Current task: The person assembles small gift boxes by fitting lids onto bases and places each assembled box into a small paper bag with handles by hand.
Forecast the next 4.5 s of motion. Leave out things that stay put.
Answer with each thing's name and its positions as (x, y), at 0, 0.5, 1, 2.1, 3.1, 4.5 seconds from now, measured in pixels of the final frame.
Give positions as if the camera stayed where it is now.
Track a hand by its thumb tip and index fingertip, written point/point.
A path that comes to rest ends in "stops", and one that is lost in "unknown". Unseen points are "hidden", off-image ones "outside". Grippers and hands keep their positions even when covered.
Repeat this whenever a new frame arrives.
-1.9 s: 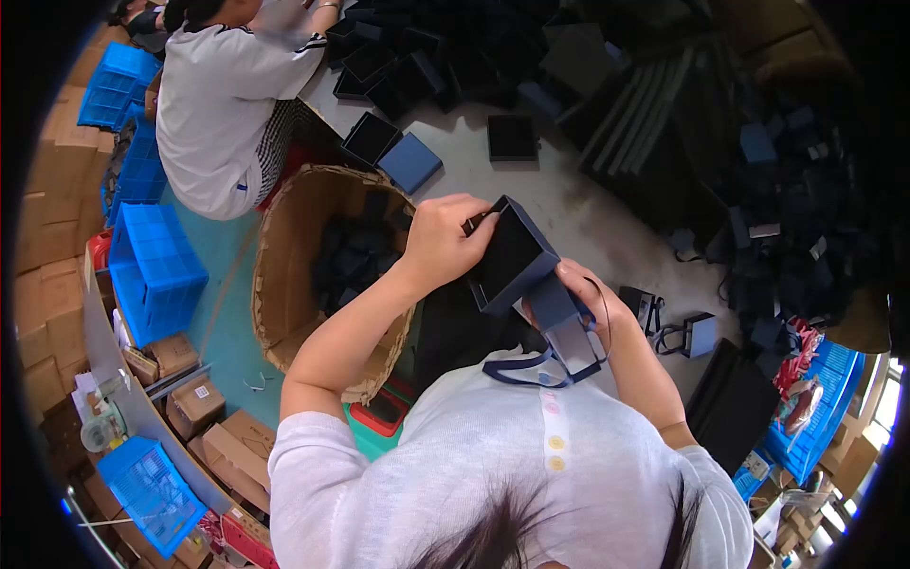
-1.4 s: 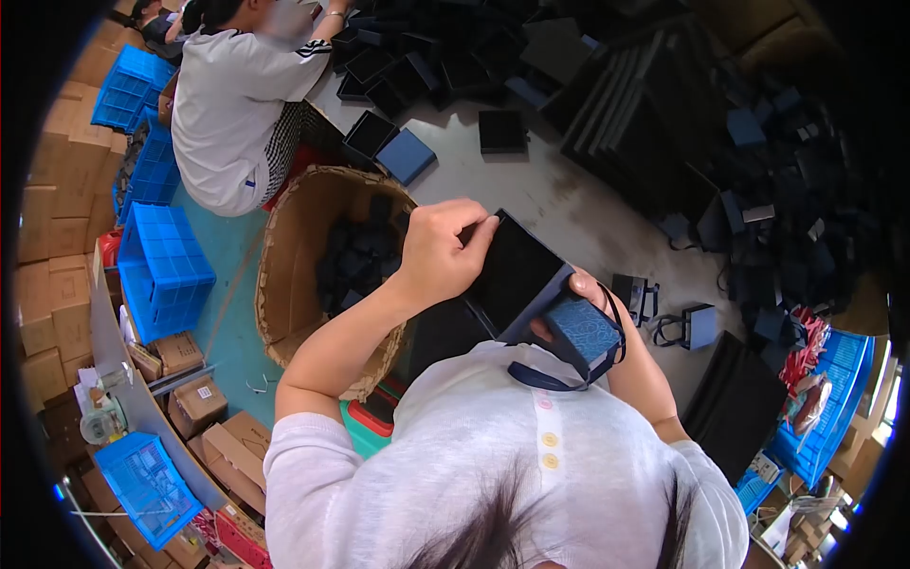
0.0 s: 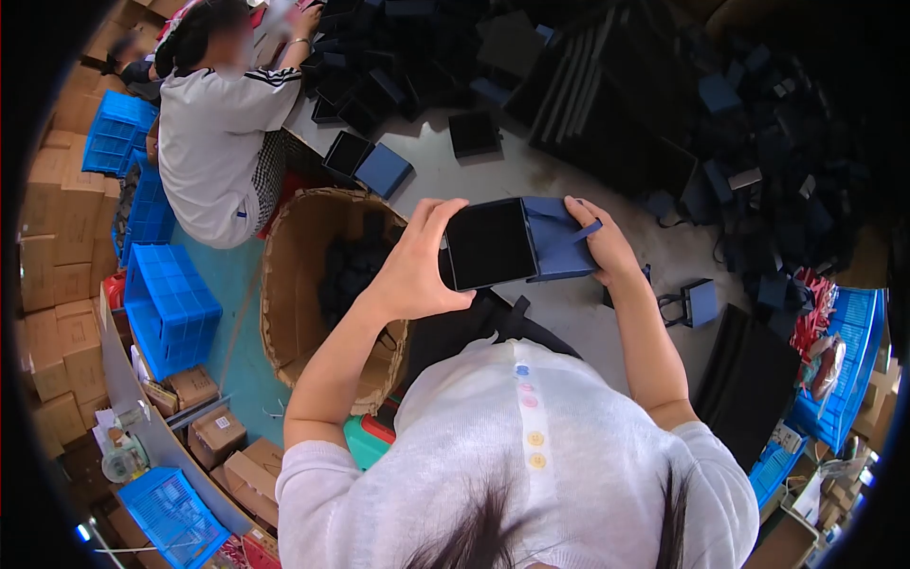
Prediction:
blue box tray with black lining: (489, 243) (486, 250) (486, 264) (481, 266) (474, 278) (467, 331)
small blue bag with ribbon handles: (560, 236) (554, 241) (555, 252) (552, 251) (541, 263) (506, 316)
left hand: (471, 290)/(469, 204) (468, 296)/(467, 216) (467, 305)/(476, 228) (456, 304)/(490, 227) (460, 319)/(478, 236) (446, 246)/(500, 249)
right hand: (573, 193)/(563, 209) (563, 203)/(555, 211) (562, 217)/(559, 215) (564, 235)/(569, 205) (547, 233)/(546, 224) (511, 282)/(510, 271)

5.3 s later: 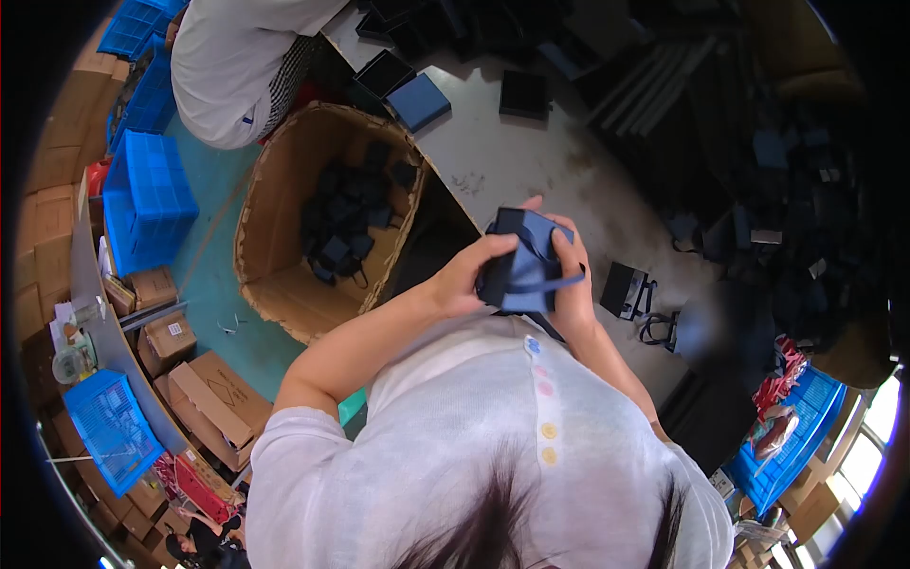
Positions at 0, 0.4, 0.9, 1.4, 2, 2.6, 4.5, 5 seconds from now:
small blue bag with ribbon handles: (526, 262) (366, 210) hidden hidden hidden hidden hidden hidden
small blue bag with ribbon handles: (623, 290) (620, 290) (541, 229) (504, 205) (509, 185) (526, 218) hidden hidden
left hand: (512, 226)/(542, 215) (346, 206)/(332, 213) (529, 239)/(561, 202) (518, 266)/(484, 164) (493, 174)/(525, 194) (515, 184)/(553, 209) unknown
right hand: (556, 234)/(546, 219) (624, 295)/(653, 258) (557, 247)/(573, 214) (559, 169)/(569, 147) (540, 212)/(521, 173) (573, 172)/(559, 158) unknown

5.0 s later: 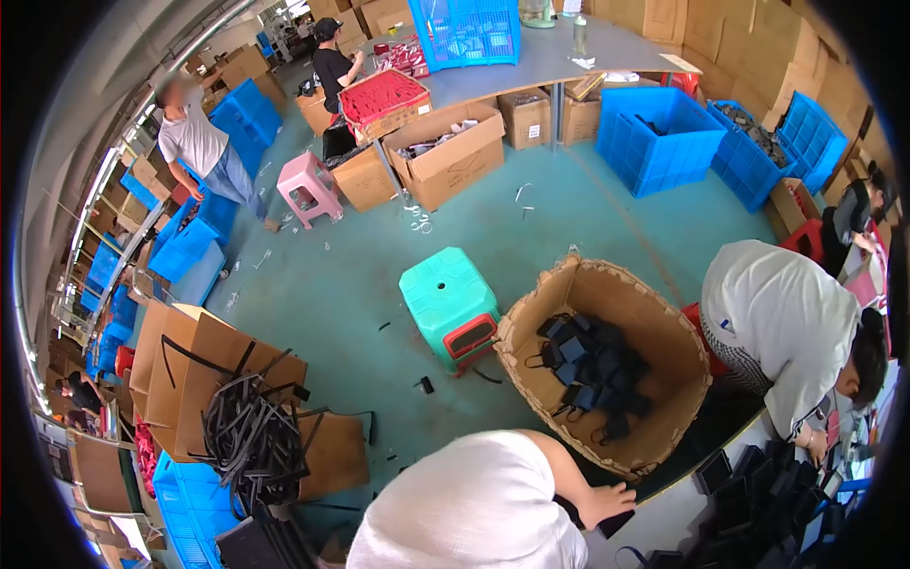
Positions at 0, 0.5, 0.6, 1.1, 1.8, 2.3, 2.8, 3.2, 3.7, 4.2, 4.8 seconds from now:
small blue bag with ribbon handles: hidden hidden outside outside (593, 550) hidden hidden hidden hidden hidden hidden
blue box tray with black lining: hidden (654, 472) (664, 490) outside hidden hidden hidden hidden hidden hidden hidden
blue box tray with black lining: (666, 563) (666, 563) (666, 563) (666, 563) (666, 563) (666, 563) (666, 563) (666, 563) outside (636, 546) outside

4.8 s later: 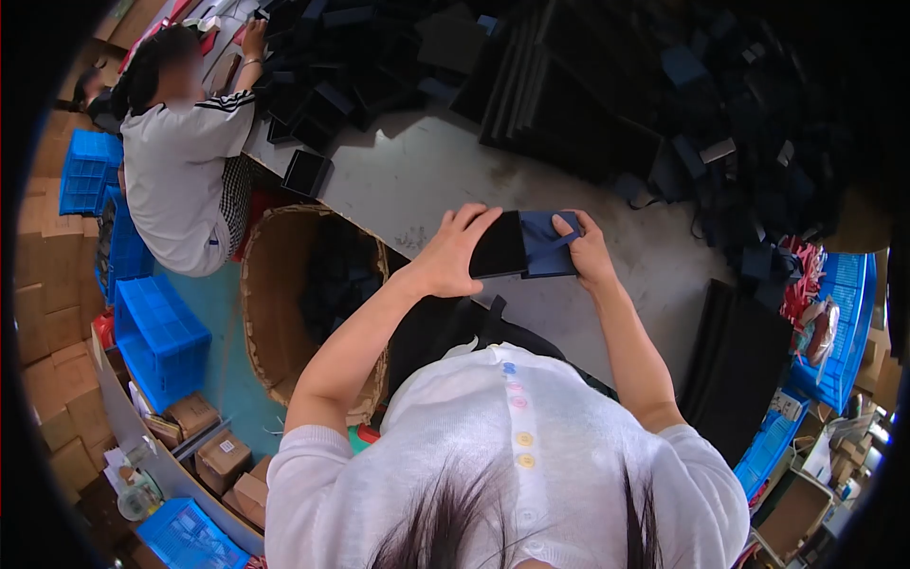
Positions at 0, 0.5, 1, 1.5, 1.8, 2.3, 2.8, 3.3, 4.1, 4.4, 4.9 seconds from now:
small blue bag with ribbon handles: (549, 243) (422, 287) hidden hidden hidden hidden hidden hidden hidden hidden hidden
small blue bag with ribbon handles: hidden (633, 184) (615, 204) (510, 248) (483, 255) (433, 246) (448, 215) (485, 200) (533, 245) (516, 267) (534, 273)
blue box tray with black lining: (307, 172) (307, 172) (307, 172) (307, 172) (307, 172) (307, 172) (307, 172) (342, 182) (477, 250) (483, 261) (491, 279)
left hand: (480, 281)/(506, 213) (415, 270)/(413, 238) (456, 288)/(449, 259) (538, 289)/(508, 212) (520, 285)/(496, 218) (491, 268)/(463, 214) (443, 238)/(400, 187) (340, 212)/(328, 159) (466, 281)/(479, 210) (491, 258)/(490, 200) (495, 245)/(497, 226)
right hand: (557, 217)/(557, 213) (582, 252)/(587, 211) (622, 238)/(640, 193) (555, 265)/(552, 203) (497, 228)/(483, 192) (469, 208)/(442, 198) (470, 171)/(454, 191) (519, 165)/(506, 180) (555, 201)/(544, 207) (535, 223)/(530, 225) (544, 229)/(526, 231)

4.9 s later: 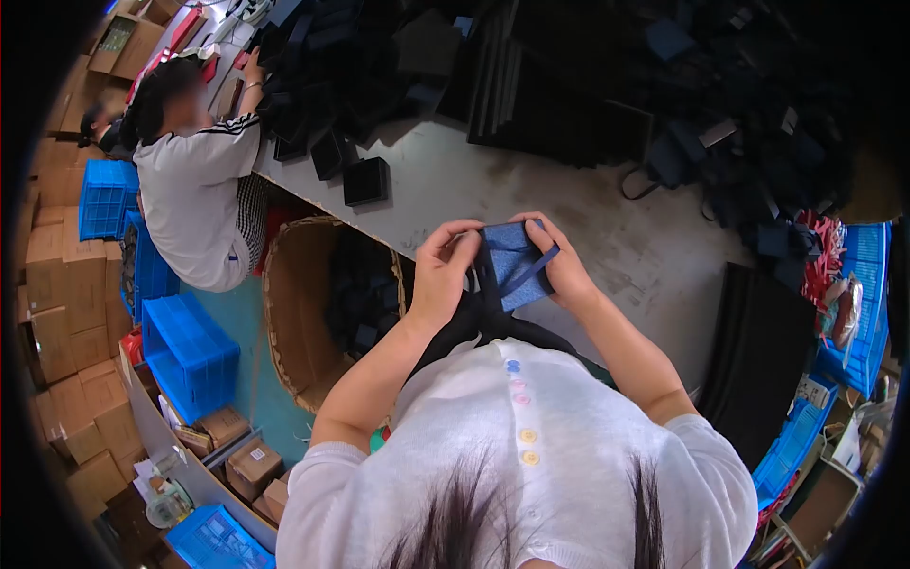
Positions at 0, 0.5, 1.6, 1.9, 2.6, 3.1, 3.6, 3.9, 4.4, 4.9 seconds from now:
small blue bag with ribbon handles: (515, 265) (513, 280) (353, 314) hidden hidden hidden hidden hidden hidden hidden
small blue bag with ribbon handles: hidden hidden hidden hidden (550, 231) (494, 250) (501, 213) (534, 213) (547, 223) (546, 232)
blue box tray with black lining: (367, 182) (367, 182) (367, 182) (367, 182) (367, 182) (367, 182) (367, 182) (396, 180) (412, 169) (485, 232)
left hand: (481, 241)/(483, 222) (482, 242)/(483, 243) (336, 306)/(318, 268) (383, 272)/(370, 248) (561, 272)/(538, 205) (502, 268)/(479, 208) (402, 222)/(379, 174) (388, 234)/(387, 176) (438, 181)/(382, 162) (474, 269)/(477, 200)
right hand: (532, 221)/(516, 225) (529, 230)/(506, 237) (635, 206)/(645, 176) (687, 161)/(707, 142) (593, 241)/(566, 248) (508, 219)/(507, 206) (509, 177)/(493, 193) (549, 180)/(531, 194) (566, 191)/(559, 204) (558, 195)/(552, 204)

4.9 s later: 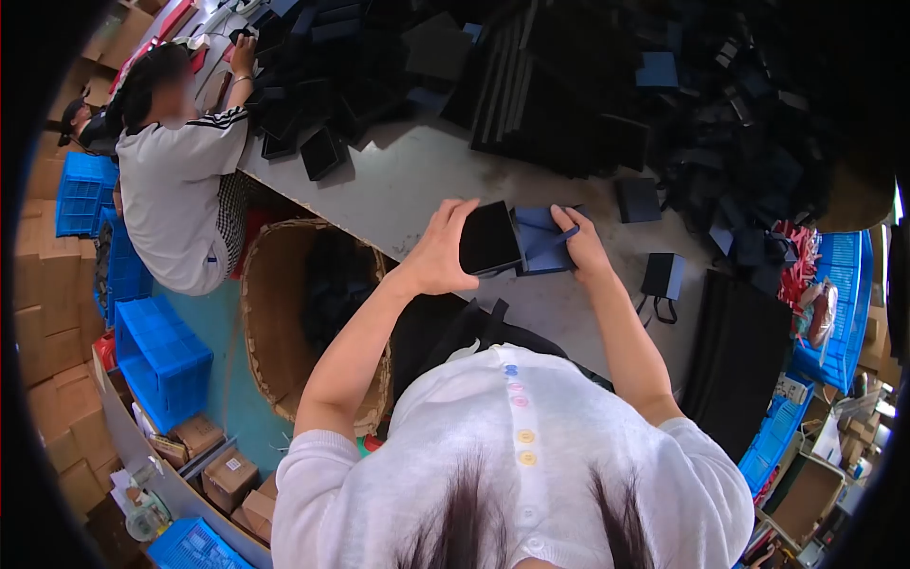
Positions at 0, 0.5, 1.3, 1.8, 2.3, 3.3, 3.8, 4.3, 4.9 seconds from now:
small blue bag with ribbon handles: (545, 239) (491, 281) hidden hidden hidden hidden hidden hidden hidden
small blue bag with ribbon handles: (577, 231) (577, 231) (489, 255) (497, 218) (547, 208) (321, 292) hidden hidden hidden
blue box tray with black lining: (323, 154) (323, 154) (323, 154) (323, 154) (370, 173) hidden hidden hidden hidden
small blue bag with ribbon handles: (661, 276) (661, 276) (661, 276) (661, 276) (661, 276) (666, 275) (529, 218) (405, 188) (495, 208)
blue box tray with black lining: hidden hidden hidden hidden hidden hidden (351, 124) (351, 124) (377, 150)
left hand: (478, 275)/(483, 206) (488, 266)/(476, 221) (499, 291)/(470, 215) (440, 240)/(397, 175) (378, 204)/(355, 153) (342, 289)/(326, 266) (541, 275)/(533, 178) (408, 231)/(409, 145) (376, 180)/(376, 173)
right hand: (559, 204)/(550, 212) (496, 269)/(508, 243) (490, 232)/(484, 199) (491, 190)/(487, 188) (539, 181)/(553, 173) (664, 261)/(683, 247) (558, 232)/(546, 229) (467, 147)/(476, 137) (518, 188)/(505, 192)

